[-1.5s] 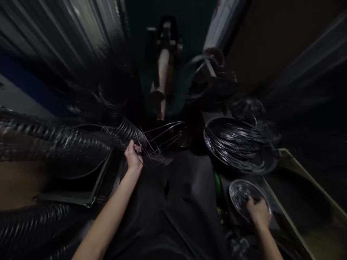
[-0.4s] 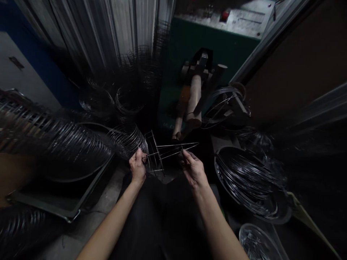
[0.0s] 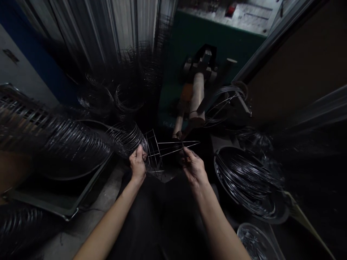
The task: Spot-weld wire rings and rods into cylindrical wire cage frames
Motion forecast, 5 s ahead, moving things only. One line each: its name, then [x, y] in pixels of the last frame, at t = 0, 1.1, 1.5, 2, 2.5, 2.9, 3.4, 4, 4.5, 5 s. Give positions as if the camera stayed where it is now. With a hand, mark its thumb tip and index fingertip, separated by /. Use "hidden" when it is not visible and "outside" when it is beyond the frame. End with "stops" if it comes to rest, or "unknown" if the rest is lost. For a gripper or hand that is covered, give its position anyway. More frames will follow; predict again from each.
wire cage frame with arched handles: [162, 150] [161, 148] [155, 159] [166, 172] [170, 177] [173, 181] [165, 163] [163, 156] [161, 156] [160, 154]
left hand: [140, 145]/[141, 157] [141, 137]/[139, 148] [142, 155]/[143, 165] [128, 163]/[139, 166] unknown
right hand: [182, 146]/[186, 148] [190, 157]/[194, 158] [169, 165]/[170, 158] [171, 185]/[168, 183] [249, 239]/[248, 233] [251, 253]/[257, 255] [237, 203]/[235, 201] [187, 150]/[188, 152] [183, 147]/[186, 150] [182, 144]/[184, 145]

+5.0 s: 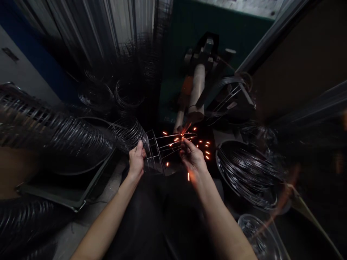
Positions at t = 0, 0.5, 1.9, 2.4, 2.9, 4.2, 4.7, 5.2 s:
wire cage frame with arched handles: [160, 149] [160, 151] outside hidden hidden hidden hidden hidden
round wire basket frame: hidden hidden hidden hidden hidden hidden [179, 193] [184, 204]
left hand: [141, 140]/[139, 155] [140, 140]/[138, 154] outside unknown
right hand: [182, 138]/[184, 139] [190, 151]/[191, 152] unknown

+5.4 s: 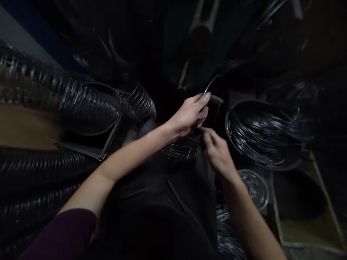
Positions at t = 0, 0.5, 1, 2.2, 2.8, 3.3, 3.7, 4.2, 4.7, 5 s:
round wire basket frame: [182, 148] [179, 145] [178, 124] [180, 98] [178, 100] [176, 98] [178, 103] stops
U-shaped wire rod: [213, 81] [174, 91] [192, 85] hidden hidden hidden hidden hidden hidden hidden
U-shaped wire rod: hidden hidden hidden hidden hidden hidden hidden hidden [298, 94] [221, 109]
left hand: [217, 90]/[222, 106] [169, 148]/[169, 130] [170, 123]/[175, 108] [173, 100]/[169, 79] [173, 96]/[169, 74] [169, 102]/[160, 64] [162, 102]/[150, 66] [170, 131]/[172, 123] [272, 122]/[273, 132] [226, 99]/[232, 110]
right hand: [206, 124]/[196, 123] [180, 121]/[183, 121] [184, 87]/[186, 93] [184, 64]/[190, 73] [186, 62]/[191, 71] [240, 95]/[238, 96] [257, 135]/[253, 133] [278, 126]/[274, 131] [273, 123]/[253, 126] [199, 147]/[195, 149]

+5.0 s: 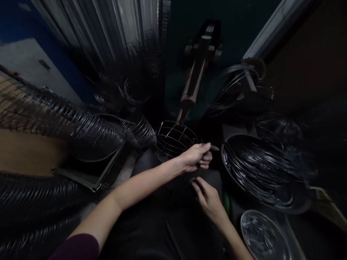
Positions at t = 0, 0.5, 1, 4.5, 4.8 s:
U-shaped wire rod: [213, 149] [219, 105] [193, 115] hidden hidden
left hand: [216, 141]/[222, 150] [167, 137]/[170, 118] [164, 137]/[166, 125] unknown
right hand: [197, 183]/[193, 185] [207, 123]/[207, 117] [191, 111]/[192, 110] unknown

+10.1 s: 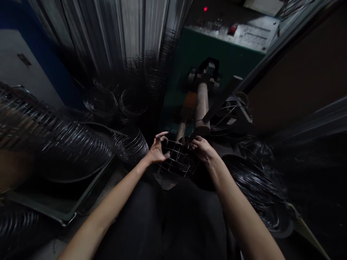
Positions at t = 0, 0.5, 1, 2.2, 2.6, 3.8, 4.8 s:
round wire basket frame: [178, 157] [178, 156] [180, 157] [181, 258] outside [175, 242] [177, 226]
left hand: [167, 152]/[166, 133] [167, 150]/[167, 134] [168, 151]/[168, 131] [187, 172]/[177, 176] [190, 189]/[182, 195] unknown
right hand: [187, 138]/[191, 137] [184, 136]/[191, 138] [189, 123]/[195, 128] [224, 204]/[212, 195] [212, 214]/[203, 206] [200, 170]/[191, 155] [198, 156]/[192, 146]

